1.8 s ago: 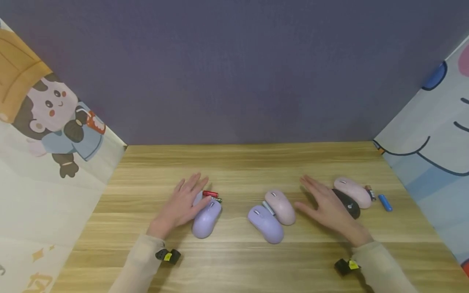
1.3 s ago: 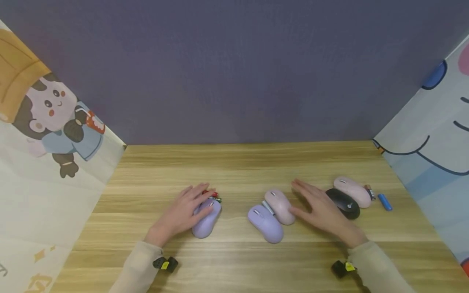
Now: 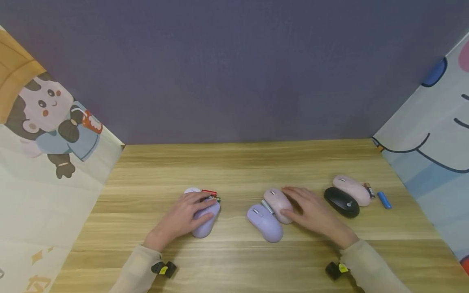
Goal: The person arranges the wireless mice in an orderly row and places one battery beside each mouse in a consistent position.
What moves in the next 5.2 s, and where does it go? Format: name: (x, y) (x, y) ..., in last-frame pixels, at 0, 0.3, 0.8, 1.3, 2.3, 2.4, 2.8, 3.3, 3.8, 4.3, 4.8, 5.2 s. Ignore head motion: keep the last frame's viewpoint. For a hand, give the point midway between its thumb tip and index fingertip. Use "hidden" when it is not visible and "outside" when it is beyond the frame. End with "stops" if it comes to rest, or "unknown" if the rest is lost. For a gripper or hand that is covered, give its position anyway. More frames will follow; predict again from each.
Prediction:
pink wireless mouse: (278, 205) (278, 205) (279, 204) (280, 204) (281, 202) (282, 202) (283, 198) (289, 191) (295, 184) (302, 176) (309, 171) (309, 165)
right hand: (284, 202) (283, 203) (282, 204) (281, 203) (283, 201) (284, 201) (285, 198) (292, 190) (298, 181) (307, 174) (313, 168) (313, 161)

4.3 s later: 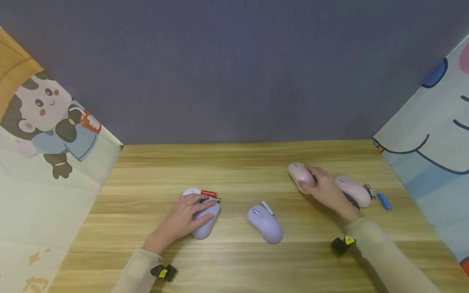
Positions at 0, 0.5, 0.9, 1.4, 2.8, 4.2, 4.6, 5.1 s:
pink wireless mouse: (302, 177) (308, 171) (309, 165) (310, 160) (309, 165) stops
right hand: (306, 174) (313, 168) (312, 161) (314, 156) (314, 161) (315, 161) (316, 160) (317, 165)

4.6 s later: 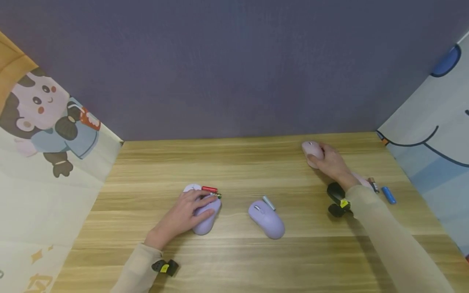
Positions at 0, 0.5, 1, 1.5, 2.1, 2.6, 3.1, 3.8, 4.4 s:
right hand: (319, 148) (320, 153) (321, 155) (310, 163) (291, 178) (278, 193) (269, 205) (263, 214) (261, 218)

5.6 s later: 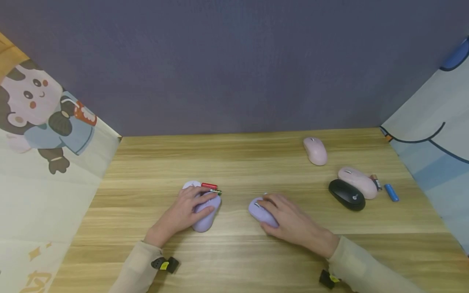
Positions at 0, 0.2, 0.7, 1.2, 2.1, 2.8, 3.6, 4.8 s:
purple wireless mouse: (265, 213) (265, 213) (266, 212) (274, 194) (278, 172) (273, 159) (265, 152) (258, 151)
right hand: (261, 214) (261, 214) (263, 211) (272, 193) (278, 169) (272, 152) (266, 146) (258, 146)

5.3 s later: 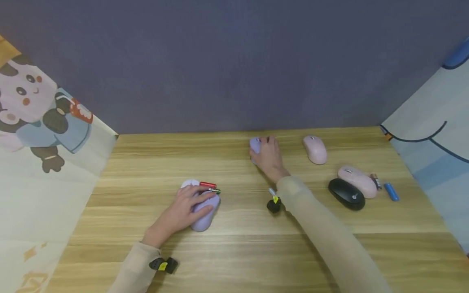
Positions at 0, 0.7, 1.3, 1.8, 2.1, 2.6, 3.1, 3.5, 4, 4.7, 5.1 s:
right hand: (257, 145) (257, 145) (258, 146) (258, 147) (258, 147) (258, 146) (258, 146) (260, 146) (265, 154) (276, 165) (291, 170)

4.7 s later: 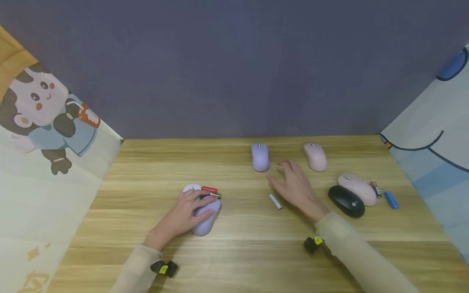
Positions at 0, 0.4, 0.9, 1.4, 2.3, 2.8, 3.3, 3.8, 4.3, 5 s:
white wireless mouse: (192, 189) (192, 189) (192, 189) (192, 189) (191, 198) (191, 198) (190, 198) (188, 194) (193, 178) (202, 160)
left hand: (216, 208) (216, 207) (214, 204) (213, 203) (197, 197) (194, 200) (194, 199) (192, 194) (196, 177) (207, 159)
right hand: (276, 170) (291, 176) (313, 185) (332, 189) (338, 195) stops

